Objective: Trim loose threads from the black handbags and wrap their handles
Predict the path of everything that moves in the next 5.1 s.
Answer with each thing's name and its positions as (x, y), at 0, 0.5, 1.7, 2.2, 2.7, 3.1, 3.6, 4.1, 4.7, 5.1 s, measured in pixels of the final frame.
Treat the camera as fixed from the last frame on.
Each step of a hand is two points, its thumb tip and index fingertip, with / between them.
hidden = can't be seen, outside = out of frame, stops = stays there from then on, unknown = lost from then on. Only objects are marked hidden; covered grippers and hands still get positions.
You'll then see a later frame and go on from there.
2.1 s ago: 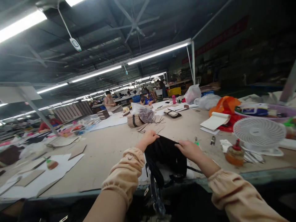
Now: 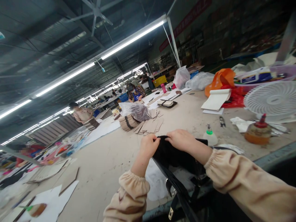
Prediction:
black handbag: (180, 170) (180, 170) (180, 170) (178, 174) (178, 173) (176, 178) (178, 177) (179, 175) (182, 172) (181, 175)
left hand: (159, 139)/(158, 142) (159, 138)/(158, 141) (157, 137)/(158, 139) (146, 149)/(150, 143) (149, 151)/(150, 145) (151, 148)/(153, 141) (159, 145)/(160, 141) (158, 143)/(156, 144) stops
right hand: (166, 139)/(170, 140) (166, 139)/(169, 139) (162, 137)/(163, 138) (162, 139)/(162, 140) (161, 139)/(162, 139) (165, 140)/(166, 140) (166, 139)/(167, 140) (165, 139)/(167, 140) (166, 138)/(169, 139) (164, 141)/(161, 138)

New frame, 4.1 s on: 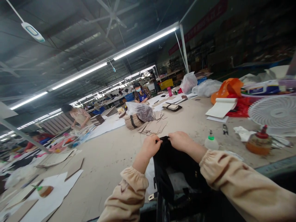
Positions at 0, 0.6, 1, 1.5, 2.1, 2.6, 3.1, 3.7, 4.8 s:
right hand: (169, 138)/(170, 140) (169, 138)/(171, 139) (167, 140)/(164, 137) (166, 140)/(165, 139) (166, 139)/(167, 140) (165, 138)/(167, 140) (165, 138)/(166, 139) stops

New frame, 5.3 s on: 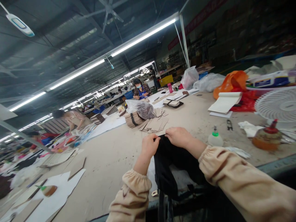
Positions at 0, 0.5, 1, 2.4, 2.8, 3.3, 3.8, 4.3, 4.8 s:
left hand: (159, 138)/(159, 139) (160, 137)/(160, 139) (159, 138)/(160, 139) (159, 143)/(160, 140) (160, 144)/(162, 140) (159, 141)/(162, 140) stops
right hand: (167, 136)/(168, 136) (168, 135)/(168, 136) (164, 136)/(165, 137) (163, 141)/(161, 140) (163, 142)/(163, 141) (161, 139)/(163, 139) (160, 139)/(164, 139) (161, 138)/(164, 138) (167, 139)/(161, 135)

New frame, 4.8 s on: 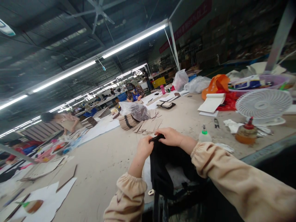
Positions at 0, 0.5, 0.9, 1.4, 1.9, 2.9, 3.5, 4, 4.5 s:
left hand: (153, 142)/(155, 140) (158, 139)/(159, 140) (160, 139)/(160, 135) (157, 138)/(159, 137) (158, 138)/(158, 137) (155, 138)/(156, 138) (154, 138)/(155, 137) (153, 139)/(157, 138) (155, 139)/(158, 139)
right hand: (161, 140)/(155, 136) (164, 137)/(158, 131) (165, 137)/(159, 134) (163, 137)/(157, 131) (166, 156)/(172, 154) (165, 151)/(165, 153) (162, 152)/(164, 150) (161, 137)/(158, 136) (160, 137)/(158, 136)

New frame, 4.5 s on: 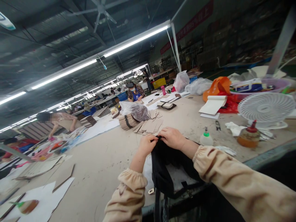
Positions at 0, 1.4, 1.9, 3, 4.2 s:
right hand: (162, 138)/(159, 137) (160, 137)/(161, 138) (160, 136)/(161, 137) (164, 137)/(159, 129) (163, 136)/(159, 133)

